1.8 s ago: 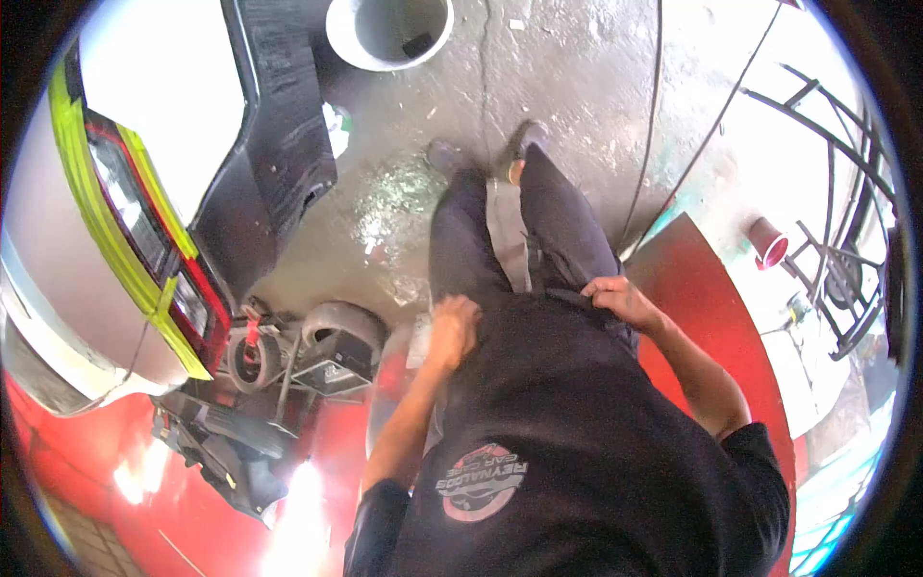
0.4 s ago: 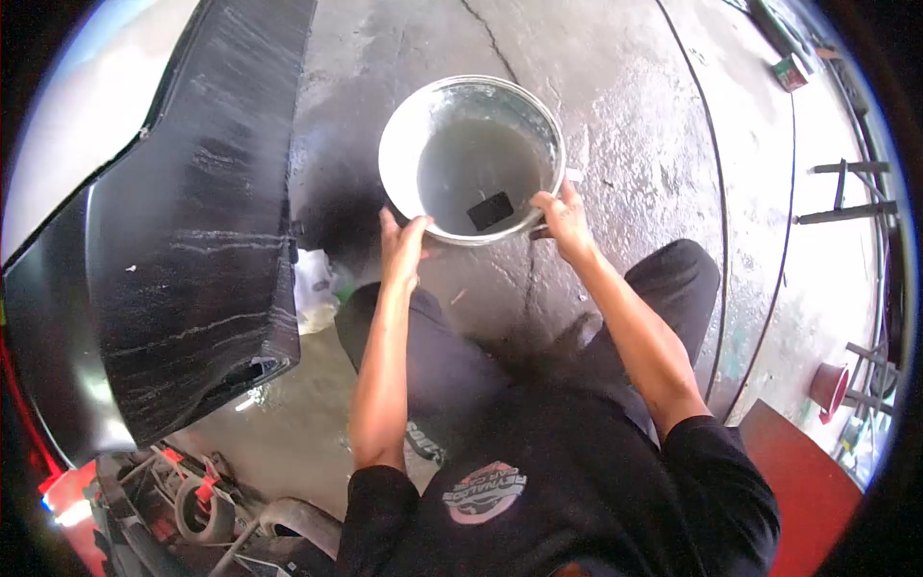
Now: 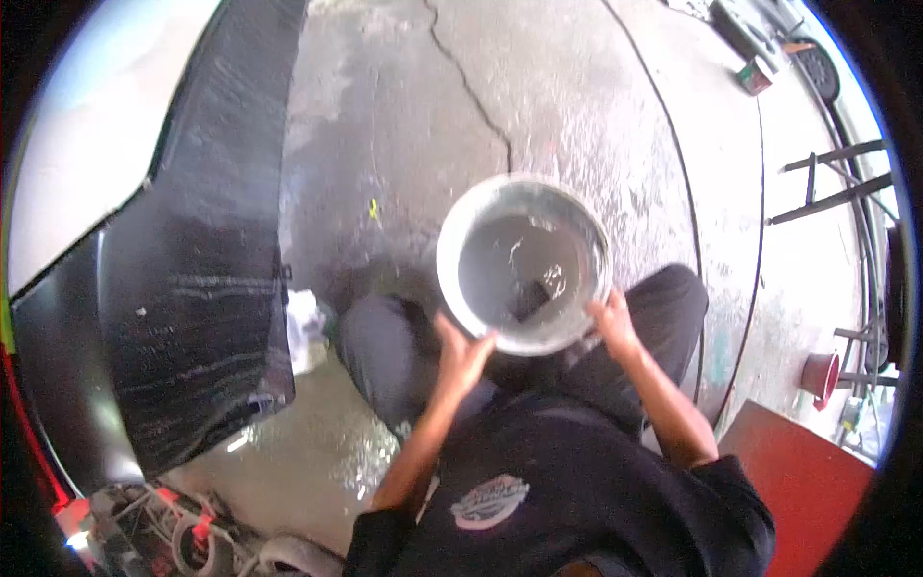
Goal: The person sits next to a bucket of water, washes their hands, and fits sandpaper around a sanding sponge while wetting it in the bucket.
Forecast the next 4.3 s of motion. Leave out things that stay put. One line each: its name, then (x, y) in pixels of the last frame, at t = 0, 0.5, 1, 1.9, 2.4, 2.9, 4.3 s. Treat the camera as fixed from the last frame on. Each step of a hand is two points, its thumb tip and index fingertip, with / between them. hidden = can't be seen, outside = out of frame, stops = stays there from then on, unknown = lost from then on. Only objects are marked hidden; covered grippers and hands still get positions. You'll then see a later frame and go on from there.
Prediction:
white plastic bucket: (525, 264) (537, 285) stops
yellow-green sponge: hidden hidden hidden (540, 256) (522, 254) (503, 251) hidden
left hand: (493, 335)/(433, 313) (502, 295)/(485, 266) (538, 305)/(526, 279) (534, 253)/(542, 257) (519, 242)/(508, 247) (495, 241)/(515, 252) (525, 255)/(533, 261)
right hand: (590, 306)/(588, 285) (529, 282)/(520, 250) (514, 289)/(509, 281) (538, 263)/(536, 250) (518, 252)/(519, 249) (507, 277)/(506, 257) (508, 234)/(502, 234)

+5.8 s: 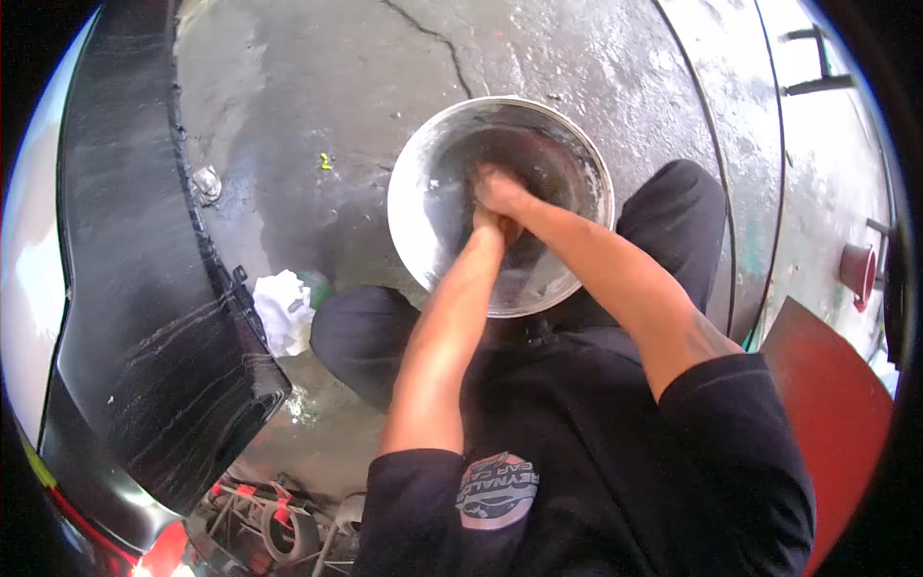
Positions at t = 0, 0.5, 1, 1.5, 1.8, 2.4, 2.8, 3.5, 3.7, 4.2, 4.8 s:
yellow-green sponge: hidden hidden (479, 181) (454, 164) (474, 163) (452, 202) (503, 158) (496, 219) (480, 166) (466, 169) (464, 157)
left hand: (511, 215)/(510, 203) (463, 142)/(498, 150) (493, 167)/(498, 168) (463, 160)/(469, 166) (485, 170)/(486, 172) (510, 181)/(506, 180) (511, 160)/(501, 151) (456, 149)/(474, 153) (473, 159)/(478, 153) (448, 151)/(461, 154) (456, 154)/(477, 157)
right hand: (479, 174)/(481, 166) (487, 149)/(480, 150) (481, 144)/(476, 154) (484, 201)/(484, 191) (490, 209)/(477, 179) (474, 217)/(469, 208) (480, 154)/(471, 163) (468, 146)/(458, 171) (475, 134)/(460, 150) (465, 198)/(454, 175) (461, 162)/(460, 157)

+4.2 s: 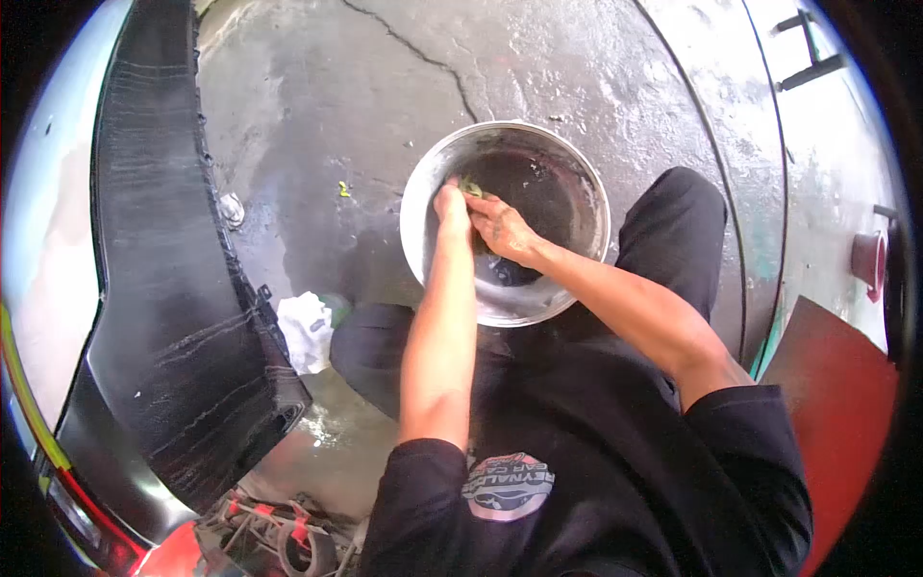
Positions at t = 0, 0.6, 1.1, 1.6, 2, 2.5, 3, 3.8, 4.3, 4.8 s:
yellow-green sponge: (473, 192) (472, 181) (478, 212) (482, 202) (486, 194) (480, 189) (497, 205) (477, 191) hidden hidden
left hand: (456, 176)/(468, 178) (463, 178)/(484, 180) (470, 180)/(498, 174) (474, 183)/(497, 186) (465, 196)/(480, 193) (480, 179)/(486, 181) (468, 180)/(482, 179) (488, 196)/(477, 192) (485, 248)/(483, 238) (483, 240)/(483, 235)
right hand: (472, 219)/(461, 198) (469, 186)/(469, 181) (476, 221)/(481, 198) (474, 183)/(490, 166) (484, 214)/(474, 201) (482, 179)/(475, 190) (480, 166)/(475, 185) (502, 211)/(497, 201) (492, 227)/(494, 222) (540, 240)/(543, 233)

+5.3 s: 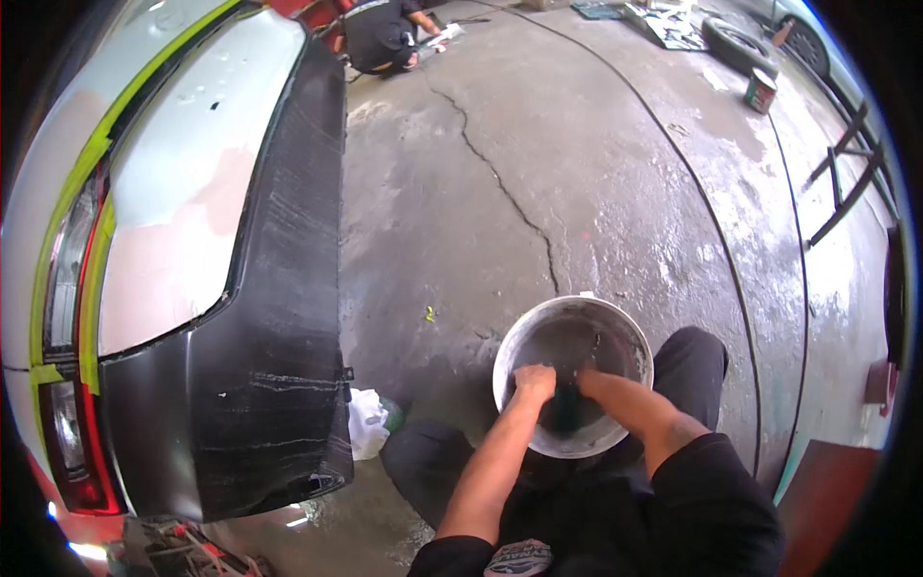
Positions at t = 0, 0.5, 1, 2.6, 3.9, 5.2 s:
yellow-green sponge: hidden (552, 341) (542, 327) (524, 340) hidden hidden
black sandpaper sheet: hidden (558, 352) (547, 342) (541, 339) (548, 355) (555, 363)
left hand: (545, 384)/(546, 382) (541, 356)/(537, 345) (540, 344)/(539, 348) (541, 334)/(546, 337) (534, 329)/(547, 337) (552, 337)/(562, 345)
right hand: (575, 383)/(577, 376) (570, 356)/(574, 343) (564, 348)/(562, 341) (572, 343)/(555, 345) (576, 357)/(560, 345) (584, 384)/(561, 353)

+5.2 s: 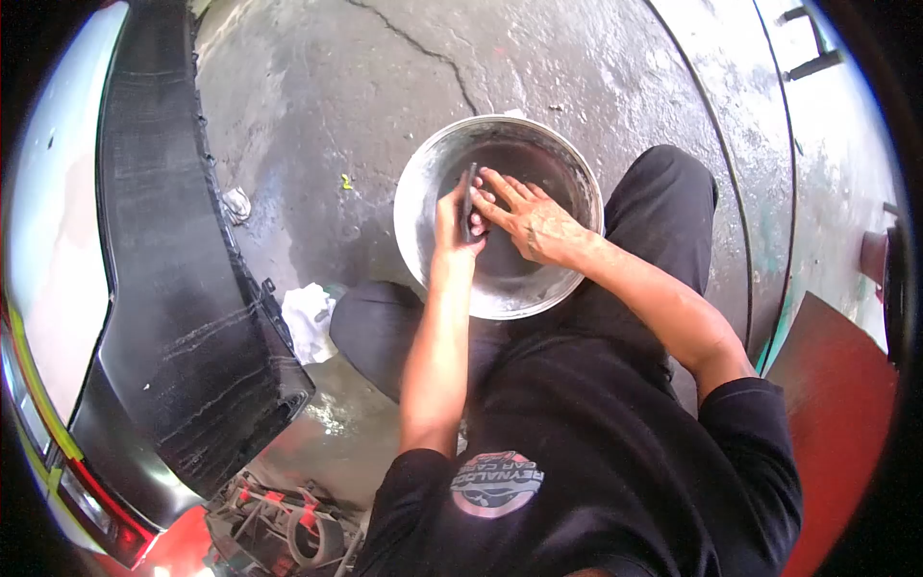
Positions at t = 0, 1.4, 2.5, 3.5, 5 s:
black sandpaper sheet: (470, 205) (483, 202) (477, 214) (474, 207) (471, 224)
left hand: (460, 173)/(476, 181) (466, 171)/(466, 172) (450, 180)/(456, 178) (454, 183)/(461, 174) (421, 192)/(469, 172)
right hand: (515, 224)/(473, 192) (524, 240)/(506, 229) (520, 246)/(514, 234) (490, 220)/(491, 172) (452, 195)/(466, 180)

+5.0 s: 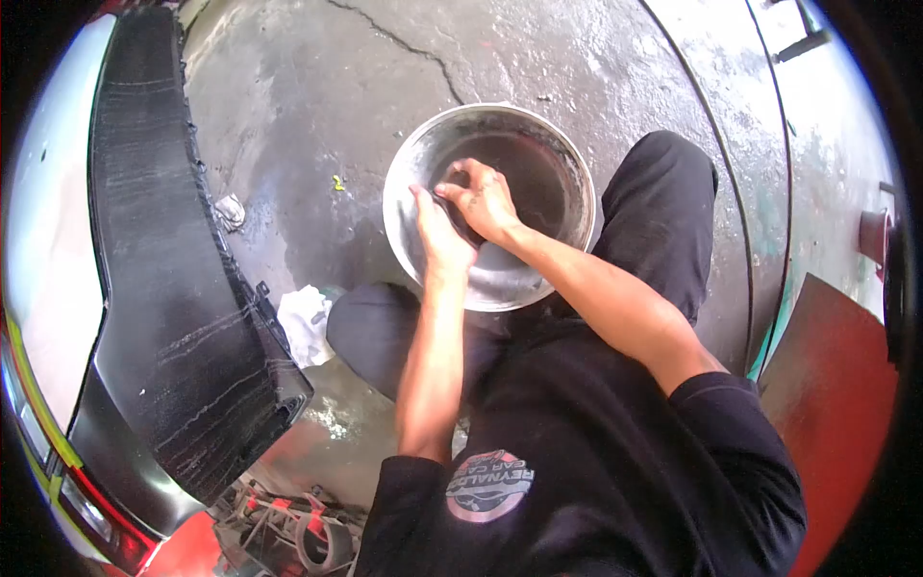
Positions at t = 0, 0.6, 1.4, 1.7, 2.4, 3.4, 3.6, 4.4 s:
yellow-green sponge: hidden hidden (494, 141) (487, 150) (470, 175) (472, 167) (464, 187) (475, 159)
black sandpaper sheet: (461, 216) (479, 201) (492, 181) (482, 185) (483, 216) (469, 212) (468, 234) (479, 209)
left hand: (410, 186)/(457, 164) (429, 181)/(477, 164) (415, 195)/(456, 169) (460, 206)/(472, 178) (475, 245)/(452, 185) (428, 223)/(431, 191) (434, 220)/(435, 189) (418, 209)/(456, 183)
right hand: (441, 188)/(455, 173) (463, 167)/(478, 157) (474, 154)/(479, 148) (463, 153)/(474, 142) (458, 190)/(462, 189) (457, 179)/(468, 178) (452, 197)/(469, 192) (454, 180)/(467, 175)

